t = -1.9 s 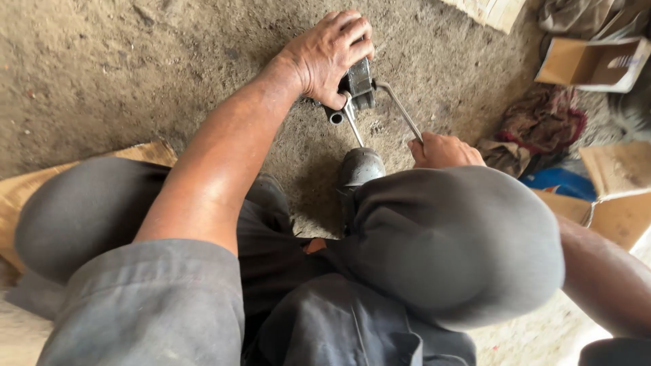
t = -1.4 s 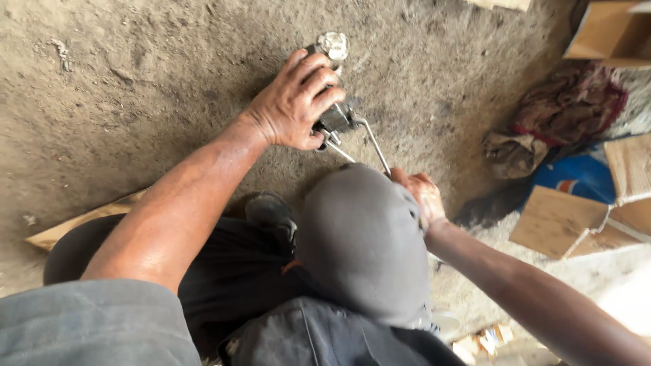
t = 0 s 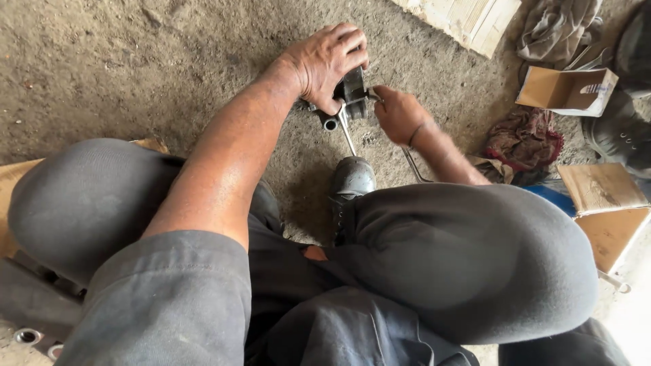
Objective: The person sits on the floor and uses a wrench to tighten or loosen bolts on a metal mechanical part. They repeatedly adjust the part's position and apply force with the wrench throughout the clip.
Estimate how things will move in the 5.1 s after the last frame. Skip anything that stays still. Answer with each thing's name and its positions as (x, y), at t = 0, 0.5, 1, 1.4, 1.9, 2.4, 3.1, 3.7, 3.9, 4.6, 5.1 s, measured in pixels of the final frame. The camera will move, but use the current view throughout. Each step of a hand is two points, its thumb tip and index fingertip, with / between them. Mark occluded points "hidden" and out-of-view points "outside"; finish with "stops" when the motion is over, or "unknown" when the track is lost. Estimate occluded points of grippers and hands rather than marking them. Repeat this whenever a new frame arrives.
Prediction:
dark metal mechanical part: (346, 91) (339, 100) (336, 90) (334, 97) (337, 104) (342, 106) (339, 107) (336, 104) (329, 118) (331, 121) (334, 117)
long offset ring wrench: (404, 145) (391, 144) (361, 149) (362, 149) (380, 143) (403, 148) (384, 151) (358, 156) (356, 154) (377, 165) (386, 166)
straight silver spanner: (347, 132) (343, 138) (340, 120) (343, 134) (341, 144) (344, 144) (341, 142) (347, 136) (335, 155) stops
left hand: (333, 108)/(357, 61) (329, 111)/(348, 72) (320, 107)/(343, 76) (324, 122)/(346, 89) (329, 119)/(346, 78) (328, 121)/(352, 77) (328, 119)/(345, 90) (325, 127)/(345, 96) (319, 134)/(339, 100) (323, 132)/(342, 91) (325, 132)/(346, 93)
right hand: (379, 102)/(375, 93) (389, 160)/(399, 164) (360, 163)/(365, 149) (353, 165)/(365, 140) (377, 108)/(377, 90) (369, 113)/(365, 114) (379, 165)/(386, 167) (349, 168)/(358, 145) (350, 153)/(359, 128) (368, 127)/(370, 124) (362, 127)/(364, 132)

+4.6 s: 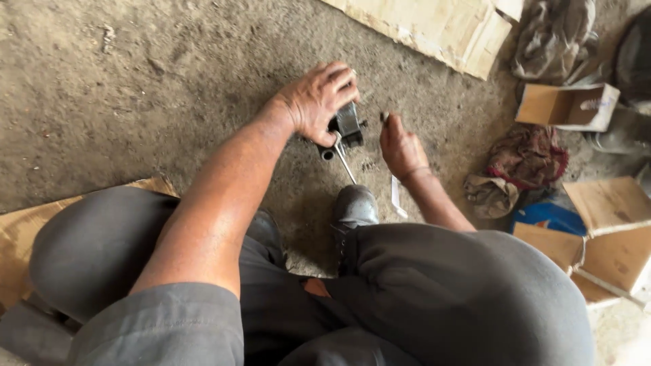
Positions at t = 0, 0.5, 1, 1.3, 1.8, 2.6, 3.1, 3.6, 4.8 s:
dark metal mechanical part: (342, 123) (345, 119) (342, 120) (341, 121) (343, 120) (339, 127) (346, 125) (342, 127) (337, 137)
long offset ring wrench: (393, 168) (402, 168) (399, 167) (390, 164) (371, 169) (397, 161) (410, 168) (396, 168) (369, 169)
straight silver spanner: (345, 163) (348, 160) (346, 160) (346, 157) (355, 155) (343, 165) (349, 163) (344, 164) (339, 175)
left hand: (333, 135)/(352, 90) (336, 135)/(356, 92) (333, 134)/(351, 95) (331, 132)/(349, 100) (335, 133)/(355, 102) (331, 139)/(351, 99) (339, 140)/(360, 98) (333, 140)/(350, 101) (327, 148)/(347, 114)
right hand: (381, 127)/(383, 124) (375, 127)/(377, 133) (395, 181)/(405, 185) (387, 178)/(395, 182) (359, 173)/(368, 149) (392, 119)/(392, 115) (377, 128)/(377, 130) (392, 182)/(403, 170) (361, 143)/(360, 123)

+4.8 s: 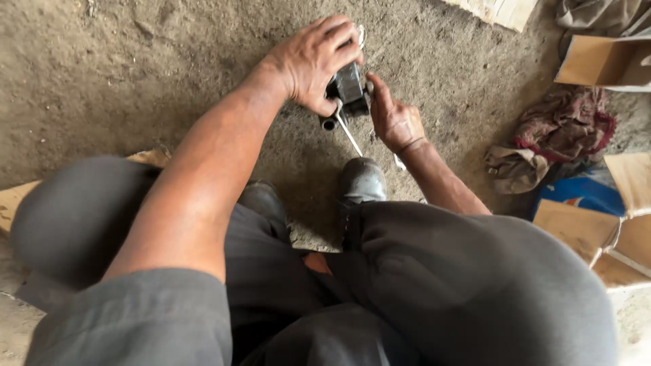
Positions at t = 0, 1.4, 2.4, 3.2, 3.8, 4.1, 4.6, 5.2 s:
dark metal mechanical part: (345, 87) (354, 86) (349, 85) (345, 90) (353, 93) (353, 95) (346, 87) (342, 109)
long offset ring wrench: (384, 127) (412, 131) (384, 139) (415, 146) (410, 138) (402, 140) (383, 141) (369, 136)
straight silver spanner: (348, 132) (356, 131) (363, 121) (352, 135) (356, 135) (357, 134) (358, 120) (353, 152)
left hand: (335, 101)/(356, 58) (344, 105)/(366, 52) (335, 107)/(359, 67) (337, 109)/(358, 58) (340, 112)/(364, 63) (340, 106)/(360, 67) (338, 106)/(361, 67) (330, 120)/(351, 83)
right hand: (375, 97)/(373, 73) (407, 148)/(419, 128) (373, 149)/(380, 122) (394, 98)/(393, 91) (398, 149)/(408, 129) (400, 152)/(411, 161) (371, 150)/(385, 124) (361, 143)/(376, 111)

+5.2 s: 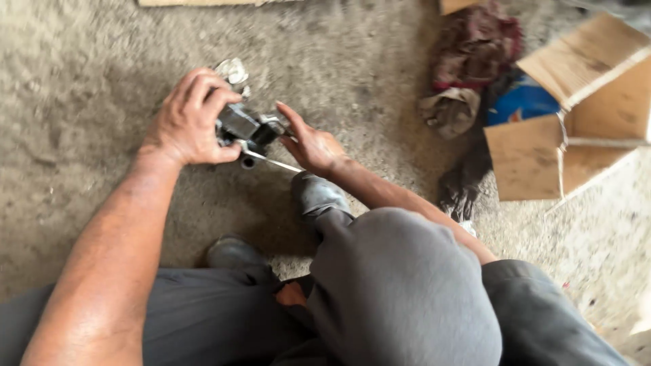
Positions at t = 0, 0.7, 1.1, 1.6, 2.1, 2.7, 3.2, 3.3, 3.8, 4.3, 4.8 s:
dark metal mechanical part: (239, 125) (259, 123) (261, 124) (260, 127) (254, 121) (260, 135) (257, 120) (259, 123) (262, 124) (263, 125) (255, 130)
long offset ring wrench: (290, 134) (355, 145) (344, 151) (329, 146) (319, 149) (317, 153) (347, 143) (341, 148) (346, 151) (332, 145) (316, 154)
straight silver spanner: (273, 162) (287, 159) (287, 161) (285, 162) (277, 149) (285, 172) (284, 159) (287, 162) (288, 162) (286, 161) (278, 159)
left hand: (234, 141)/(233, 97) (253, 145)/(249, 90) (258, 142)/(256, 91) (257, 142)/(252, 98) (253, 147)/(258, 102) (257, 153)/(257, 109) (252, 142)/(248, 82) (256, 144)/(251, 83) (263, 143)/(258, 89) (262, 145)/(259, 97) (255, 153)/(257, 108)
right hand: (286, 144)/(285, 107) (311, 123)/(302, 101) (297, 125)/(286, 105) (333, 158)/(350, 161) (321, 157)/(315, 139) (307, 144)/(299, 117) (303, 118)/(296, 102) (295, 123)/(287, 109) (301, 132)/(296, 110) (333, 159)/(348, 159) (317, 163)/(310, 138)

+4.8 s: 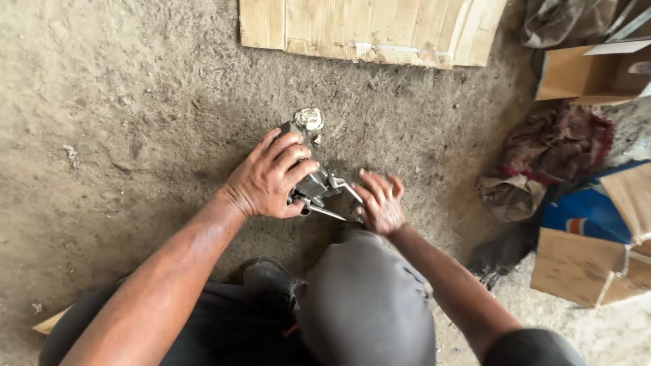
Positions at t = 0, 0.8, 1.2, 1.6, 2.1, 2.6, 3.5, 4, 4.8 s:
dark metal mechanical part: (308, 179) (317, 169) (321, 159) (316, 163) (315, 167) (316, 157) (299, 192) (309, 181) (319, 174)
long offset ring wrench: (359, 198) (348, 168) (353, 164) (370, 165) (352, 173) (371, 184) (351, 205) (374, 192) (391, 212)
straight silver spanner: (325, 211) (332, 206) (334, 193) (330, 196) (330, 201) (324, 184) (321, 226) (325, 216) (334, 211)
left hand: (304, 198)/(316, 160) (306, 181)/(321, 142) (309, 174)/(325, 133) (306, 176)/(322, 133) (305, 177)/(322, 136) (310, 170)/(324, 129) (296, 204)/(307, 168) (301, 195)/(310, 153) (312, 189)/(322, 148)
right hand: (357, 205)/(357, 182) (345, 169)/(337, 146) (352, 163)/(344, 147) (364, 160)/(359, 139) (336, 163)/(338, 165) (366, 202)/(381, 198) (347, 209)/(348, 184) (362, 165)/(359, 138) (365, 198)/(367, 173)

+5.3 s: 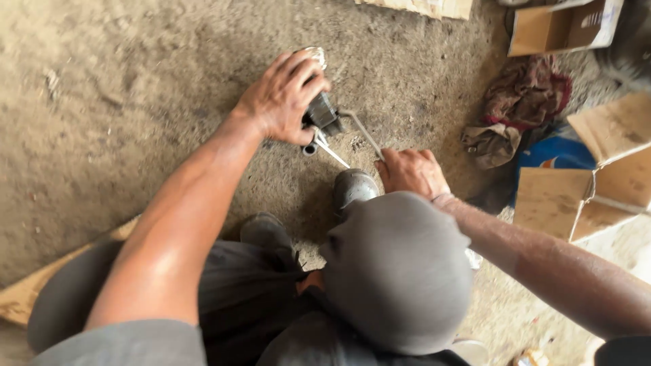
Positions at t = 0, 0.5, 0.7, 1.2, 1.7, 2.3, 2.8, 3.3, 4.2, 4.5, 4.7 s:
dark metal mechanical part: (318, 112) (319, 114) (316, 117) (318, 117) (321, 124) (325, 122) (325, 119) (325, 125) (312, 134) (306, 134) (314, 120)
long offset ring wrench: (375, 148) (371, 132) (367, 138) (363, 154) (399, 183) (386, 178) (385, 155) (374, 146) (390, 164) (396, 194) (396, 194)
straight silver spanner: (332, 151) (339, 146) (334, 155) (336, 159) (336, 163) (340, 162) (341, 158) (346, 160) (328, 171) (323, 155) (334, 143)
left hand: (310, 129)/(320, 83) (312, 131)/(327, 91) (309, 132)/(322, 91) (308, 136)/(321, 85) (313, 134)/(324, 88) (316, 135)/(329, 87) (317, 135)/(325, 91) (315, 139)/(328, 98) (302, 151)/(312, 85) (303, 146)/(316, 91) (307, 136)/(316, 87)
right hand: (376, 163)/(385, 164) (364, 152)/(362, 127) (358, 154)/(363, 125) (352, 122)/(349, 104) (368, 121)/(363, 110) (373, 154)/(381, 125) (387, 168)/(398, 167) (360, 162)/(361, 134) (378, 134)/(379, 121) (340, 167)/(349, 159) (352, 167)/(360, 163)

